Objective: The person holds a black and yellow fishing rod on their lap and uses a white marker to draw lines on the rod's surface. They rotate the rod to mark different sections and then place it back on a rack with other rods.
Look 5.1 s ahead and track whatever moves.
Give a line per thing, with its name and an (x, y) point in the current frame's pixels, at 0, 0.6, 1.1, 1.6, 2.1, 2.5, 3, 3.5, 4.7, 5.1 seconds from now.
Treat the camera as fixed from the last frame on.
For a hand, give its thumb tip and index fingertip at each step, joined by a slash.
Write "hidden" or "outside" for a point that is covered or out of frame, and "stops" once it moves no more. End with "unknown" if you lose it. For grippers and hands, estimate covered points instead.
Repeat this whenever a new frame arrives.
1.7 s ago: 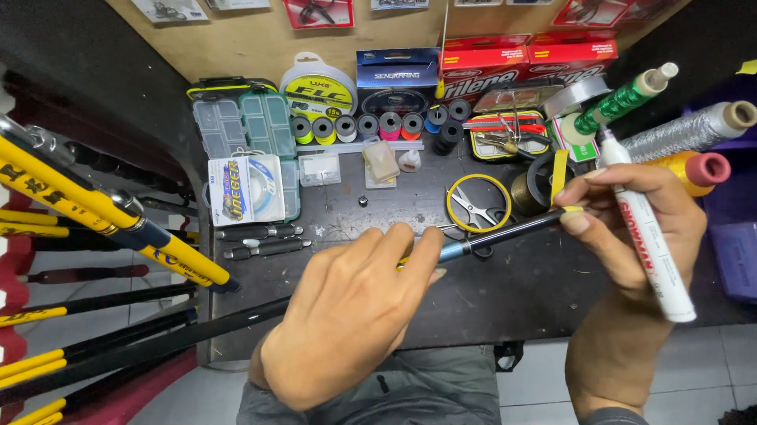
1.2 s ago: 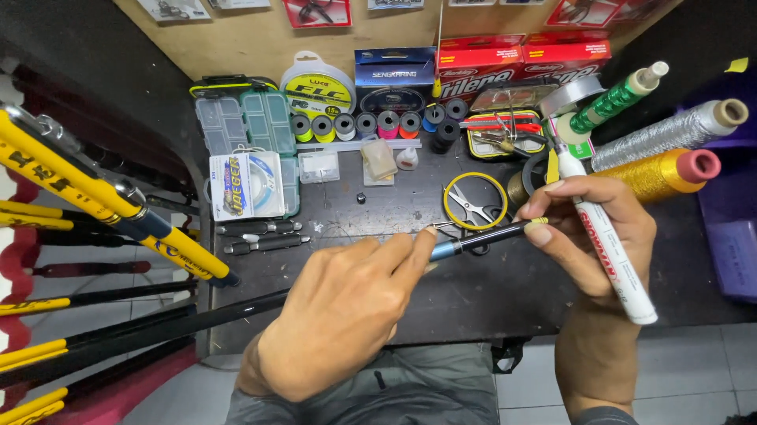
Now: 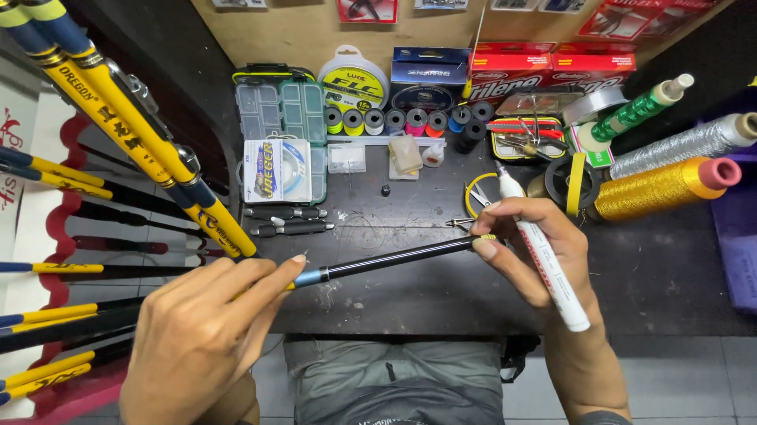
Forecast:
black and yellow telescopic fishing rod: (325, 274) (311, 274) (300, 280) (307, 271) (319, 280) (302, 279) (296, 270) (311, 255) (321, 249) (321, 251)
white Snowman marker: (542, 250) (581, 248) (574, 243) (576, 235) (567, 250) (626, 239) (689, 273) (671, 238) (650, 237) (642, 243)
left hand: (285, 284)/(302, 261) (253, 282)/(271, 262) (229, 292)/(233, 279) (463, 254)/(464, 230) (437, 255)/(468, 234) (454, 254)/(439, 241) (445, 237)/(425, 245) (448, 211)/(455, 226) (453, 204)/(459, 212) (451, 203)/(458, 209)
right hand: (483, 245)/(493, 214) (514, 241)/(532, 206) (507, 241)/(519, 204) (501, 235)/(521, 192) (507, 244)/(527, 218) (550, 228)/(583, 201) (624, 273)/(607, 220) (571, 241)/(556, 211) (556, 221)/(544, 211) (551, 218)/(538, 211)

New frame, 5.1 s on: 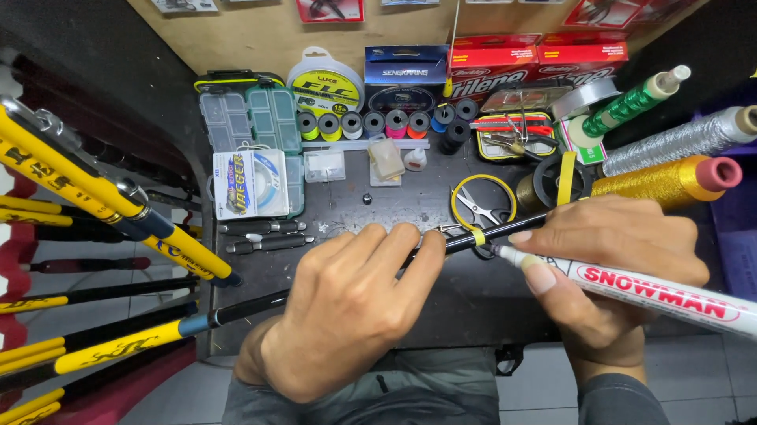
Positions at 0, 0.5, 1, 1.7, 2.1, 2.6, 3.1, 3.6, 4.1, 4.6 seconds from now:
left hand: (420, 237)/(428, 243) (422, 241)/(429, 243) (428, 241)/(427, 242) (426, 242)/(424, 244) (427, 242)/(425, 243) (430, 240)/(425, 240) (429, 243)/(425, 242) (443, 248)/(420, 254) stops
right hand: (529, 256)/(517, 242) (517, 252)/(507, 250) (516, 249)/(506, 247) (516, 245)/(507, 245) (519, 246)/(507, 246) (517, 244)/(509, 246) (516, 247)/(506, 248) (516, 248)/(506, 246) (514, 248)/(503, 247) (509, 250)/(499, 248)

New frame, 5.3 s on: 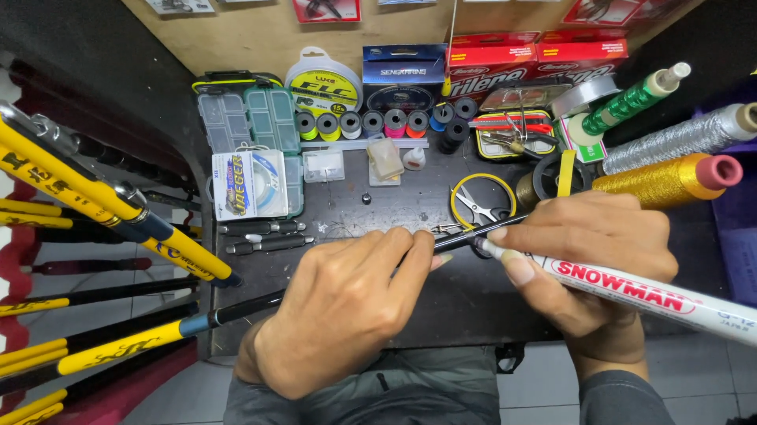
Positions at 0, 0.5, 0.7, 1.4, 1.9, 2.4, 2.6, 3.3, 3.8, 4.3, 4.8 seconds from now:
left hand: (443, 251)/(416, 257) (447, 252)/(408, 267) (445, 253)/(410, 266) (443, 251)/(408, 268) (445, 252)/(408, 269) (442, 253)/(411, 258) (440, 253)/(418, 241) (435, 264)/(425, 237) (436, 262)/(424, 241) stops

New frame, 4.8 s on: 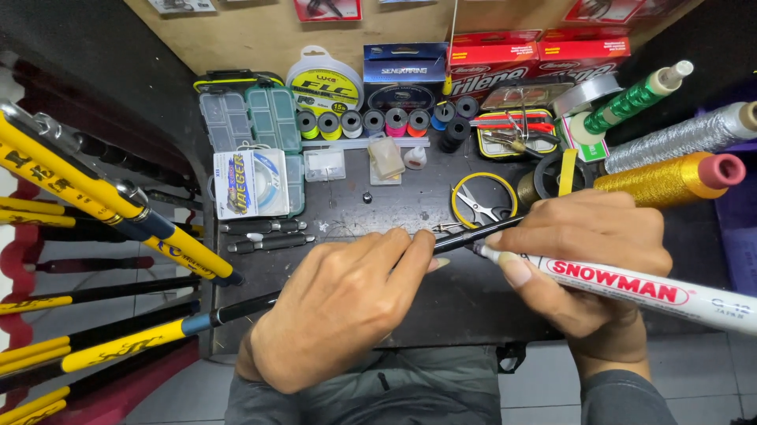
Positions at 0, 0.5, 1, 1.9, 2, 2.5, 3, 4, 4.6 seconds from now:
left hand: (435, 259)/(422, 241) (438, 259)/(420, 237) (436, 259)/(420, 238) (434, 270)/(422, 242) (433, 268)/(416, 249) stops

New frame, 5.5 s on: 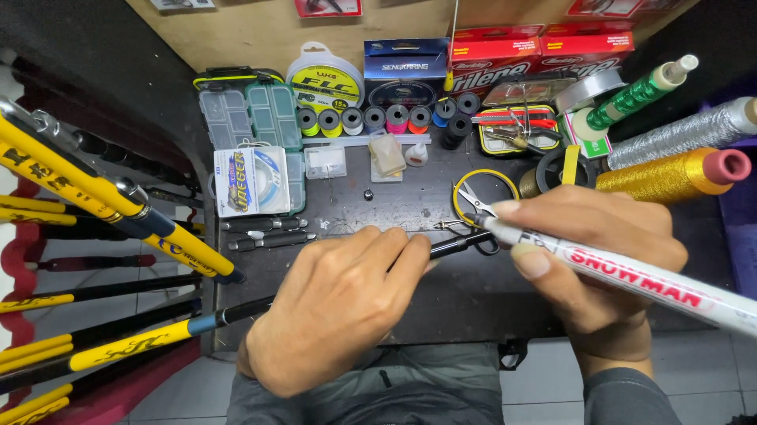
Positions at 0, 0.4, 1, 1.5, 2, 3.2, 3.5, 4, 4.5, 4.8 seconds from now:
black and yellow telescopic fishing rod: (263, 306) (267, 313) (277, 318) (265, 329) (277, 331) (272, 351) (263, 342) (260, 335) (263, 319) (262, 300)
white Snowman marker: (627, 274) (750, 236) (606, 265) (609, 275) (575, 285) (497, 323) (530, 304) outside (701, 334) (661, 274)
left hand: (421, 250)/(404, 272) (391, 263)/(401, 285) (380, 290)/(393, 297) (296, 329)/(315, 324) (400, 356)/(372, 311) (340, 325)/(349, 343) (299, 324)/(321, 333) (388, 271)/(399, 305) (418, 262)/(429, 279) (435, 244)/(427, 243)
right hand: (520, 248)/(506, 211) (677, 193)/(700, 163) (557, 239)/(582, 213) (555, 252)/(587, 220) (537, 257)/(578, 219) (440, 311)/(464, 270) (483, 281)/(505, 247) outside (611, 327)/(604, 276) (544, 259)/(535, 227)

